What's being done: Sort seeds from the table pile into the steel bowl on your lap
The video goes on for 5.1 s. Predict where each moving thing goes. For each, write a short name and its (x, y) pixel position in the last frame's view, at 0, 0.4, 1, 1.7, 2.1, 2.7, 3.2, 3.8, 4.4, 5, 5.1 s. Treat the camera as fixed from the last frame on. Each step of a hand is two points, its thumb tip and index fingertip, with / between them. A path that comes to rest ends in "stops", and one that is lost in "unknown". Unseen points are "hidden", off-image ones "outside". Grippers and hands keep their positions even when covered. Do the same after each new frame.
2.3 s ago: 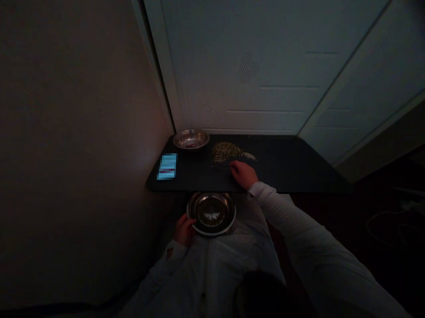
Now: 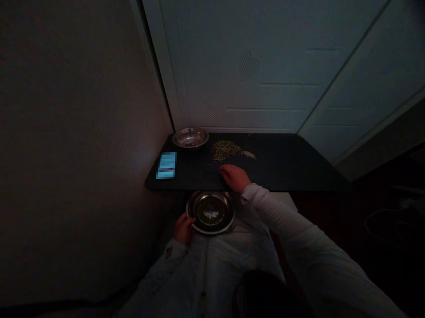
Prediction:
translucent plastic scraper: (213, 174) (214, 178) (224, 169) (206, 166) (205, 173) (220, 176) (231, 168) (228, 176) (228, 179) (227, 183) (227, 183)
right hand: (222, 173)/(219, 171) (223, 178)/(219, 175) (232, 168)/(230, 166) (213, 166)/(211, 164) (216, 176)/(211, 175) (231, 178)/(227, 178) (240, 170)/(238, 165) (238, 177)/(235, 172) (238, 179)/(235, 175) (236, 183)/(233, 179) (236, 183)/(232, 180)

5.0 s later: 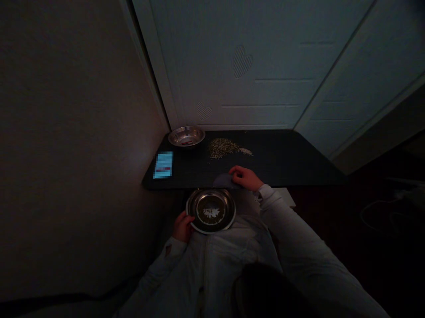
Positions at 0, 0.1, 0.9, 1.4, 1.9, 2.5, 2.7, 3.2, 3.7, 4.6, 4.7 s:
translucent plastic scraper: (223, 180) (223, 180) (223, 176) (224, 175) (208, 173) (206, 178) (206, 180) (208, 163) (215, 163) (237, 159) (240, 160)
right hand: (233, 179)/(229, 175) (233, 180)/(229, 176) (233, 176)/(230, 171) (233, 174)/(229, 170) (217, 172)/(215, 169) (215, 178)/(211, 174) (216, 180)/(212, 175) (215, 165)/(215, 164) (219, 167)/(221, 166) (241, 164)/(242, 163) (244, 163)/(246, 162)

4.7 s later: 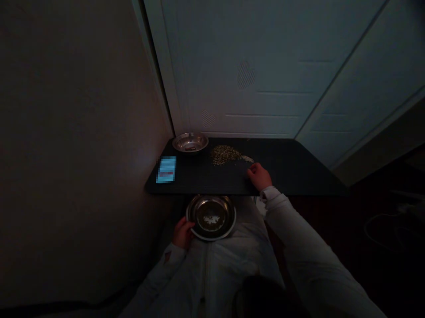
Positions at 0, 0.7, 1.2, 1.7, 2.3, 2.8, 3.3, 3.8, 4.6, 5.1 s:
translucent plastic scraper: (244, 168) (249, 168) (236, 161) (219, 162) (215, 160) (211, 163) (209, 163) (219, 167) (230, 164) (228, 165)
right hand: (248, 170)/(249, 170) (255, 170)/(254, 170) (244, 163)/(243, 161) (225, 165)/(224, 164) (220, 163)/(220, 162) (220, 166)/(218, 164) (216, 165)/(214, 164) (227, 169)/(225, 168) (238, 164)/(235, 162) (236, 166)/(233, 164)

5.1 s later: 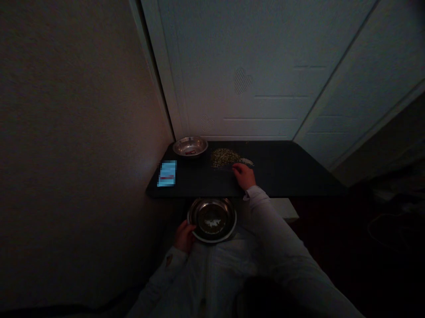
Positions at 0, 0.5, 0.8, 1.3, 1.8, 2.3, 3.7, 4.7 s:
translucent plastic scraper: (226, 168) (225, 169) (225, 168) (225, 169) (222, 168) (223, 170) (219, 174) (224, 172)

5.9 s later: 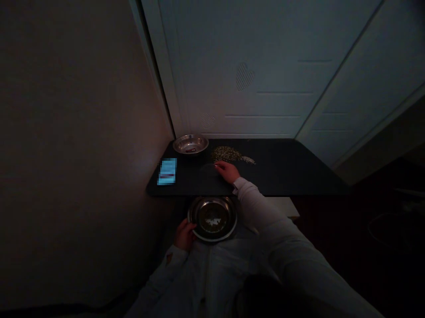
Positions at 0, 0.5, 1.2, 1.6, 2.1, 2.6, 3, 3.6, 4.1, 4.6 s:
translucent plastic scraper: (209, 168) (209, 175) (215, 183) (217, 184) (216, 185) (216, 187) (221, 176) (234, 167) (228, 164) (226, 167)
left hand: (196, 226)/(195, 218) (197, 226)/(196, 218) (204, 223)/(204, 216) stops
right hand: (216, 168)/(214, 165) (216, 171)/(212, 169) (222, 179)/(218, 177) (224, 182)/(222, 181) (225, 183)/(223, 182) (224, 185)/(223, 184) (231, 175)/(230, 175) (240, 168)/(240, 168) (235, 165)/(234, 164) (233, 166)/(231, 165)

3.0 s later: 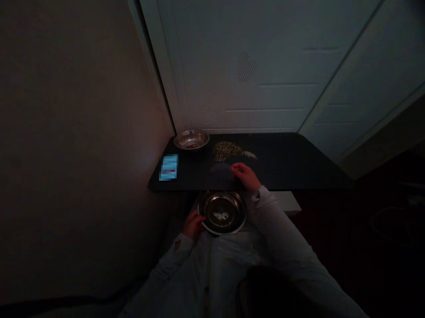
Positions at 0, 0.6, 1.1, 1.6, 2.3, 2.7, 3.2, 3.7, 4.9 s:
translucent plastic scraper: (222, 170) (235, 162) (229, 159) (227, 162) (229, 160) (231, 161) (229, 162) stops
right hand: (232, 170)/(231, 170) (241, 163)/(241, 163) (236, 160)/(235, 159) (234, 161)/(232, 160) (237, 159)/(235, 158) (239, 159)/(238, 160) (237, 161)/(235, 162) (235, 161)/(233, 162) (235, 164)/(235, 164)

